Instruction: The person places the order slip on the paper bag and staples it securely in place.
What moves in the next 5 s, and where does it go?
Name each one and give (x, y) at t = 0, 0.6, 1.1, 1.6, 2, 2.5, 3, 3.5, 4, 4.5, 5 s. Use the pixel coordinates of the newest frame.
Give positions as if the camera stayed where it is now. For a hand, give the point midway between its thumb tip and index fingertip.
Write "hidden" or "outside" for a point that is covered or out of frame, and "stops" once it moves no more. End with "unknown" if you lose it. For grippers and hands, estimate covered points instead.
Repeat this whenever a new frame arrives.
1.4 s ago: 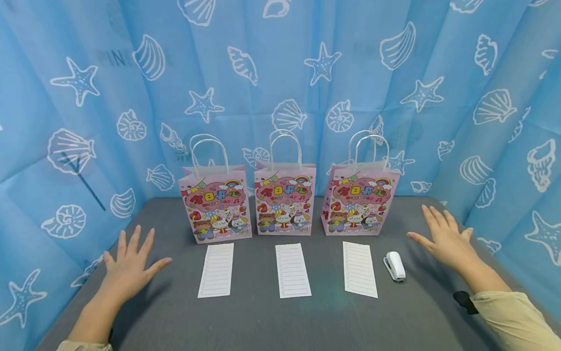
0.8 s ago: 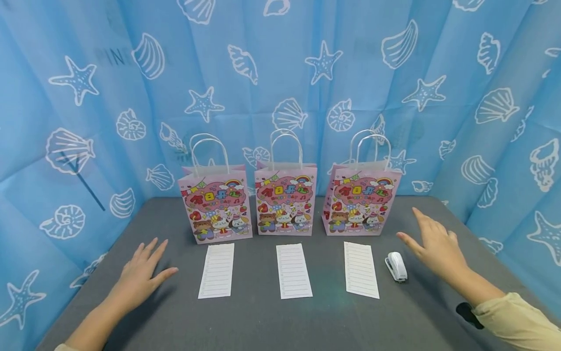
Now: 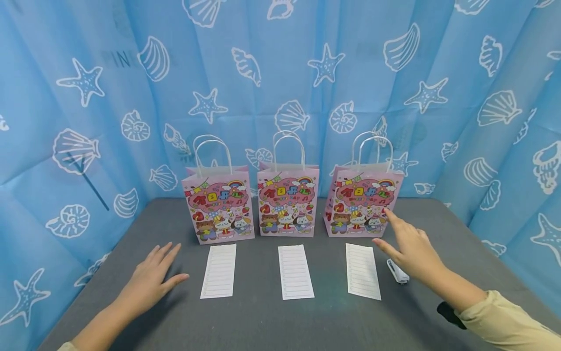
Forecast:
left hand: (191, 261) (197, 262) (204, 263) (210, 267) (213, 268) (216, 269) stops
right hand: (384, 225) (352, 229) (326, 239) (309, 243) (299, 247) (289, 246) (279, 248) (264, 253) (249, 260) (245, 260) (238, 259)

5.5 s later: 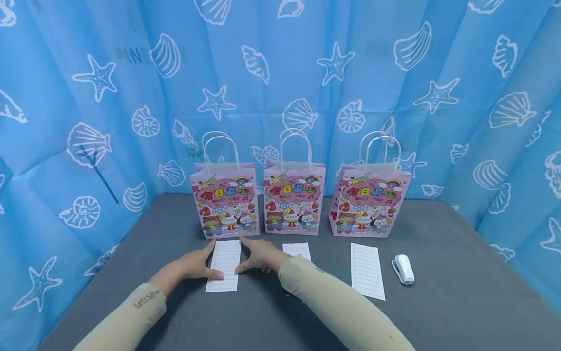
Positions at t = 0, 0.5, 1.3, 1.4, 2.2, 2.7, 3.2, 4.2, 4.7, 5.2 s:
white lined order slip: (224, 265) (224, 265) (226, 263) (226, 262) (229, 247) (230, 242) (234, 237) (233, 230) (233, 217) (231, 207)
right hand: (243, 254) (242, 256) (241, 257) (241, 257) (246, 237) (249, 227) (251, 223) (251, 215) (250, 203) (248, 192)

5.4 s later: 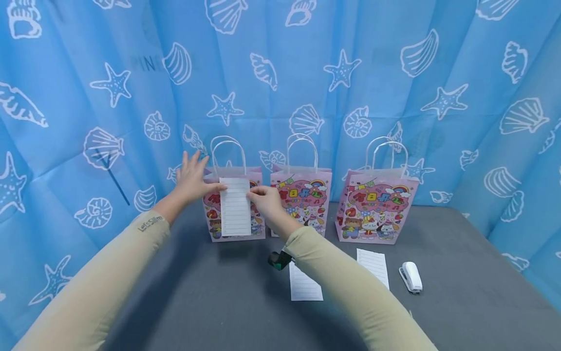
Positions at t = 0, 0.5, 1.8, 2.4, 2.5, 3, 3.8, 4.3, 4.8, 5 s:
right hand: (252, 193) (250, 192) (249, 165) (249, 173) (250, 173) (251, 172) (260, 169) (277, 169) (294, 172) (301, 174)

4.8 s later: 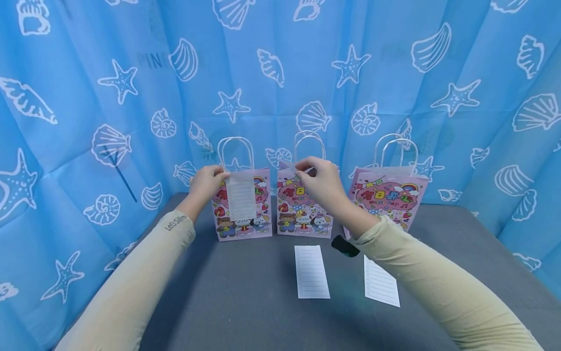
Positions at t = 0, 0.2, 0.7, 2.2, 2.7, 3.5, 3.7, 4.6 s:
right hand: (301, 170) (309, 171) (333, 173) (382, 181) (399, 189) (413, 206) (413, 214) (420, 235)

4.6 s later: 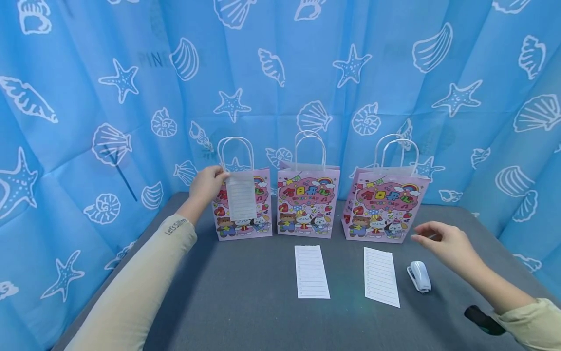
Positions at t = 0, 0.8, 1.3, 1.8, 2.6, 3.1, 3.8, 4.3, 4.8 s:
small white stapler: (419, 277) (419, 277) (419, 277) (419, 277) (415, 276) (414, 275) (410, 256) (402, 246) (389, 235)
right hand: (420, 235) (424, 251) (427, 261) (428, 270) (421, 277) (419, 275) (415, 253) (407, 241) (396, 232)

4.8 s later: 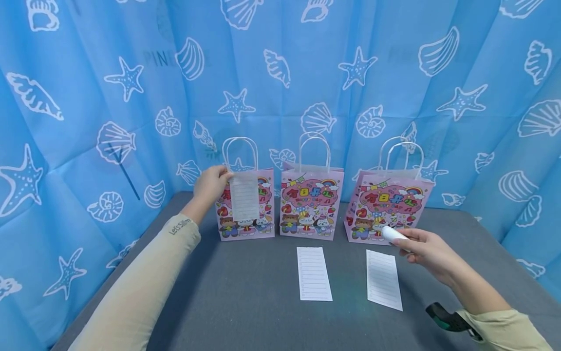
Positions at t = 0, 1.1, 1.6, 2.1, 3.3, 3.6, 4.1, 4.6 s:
small white stapler: (395, 238) (382, 225) (378, 222) (373, 215) (350, 202) (341, 201) (321, 191) (296, 184)
right hand: (400, 235) (386, 221) (382, 213) (382, 208) (355, 195) (345, 197) (323, 192) (297, 184)

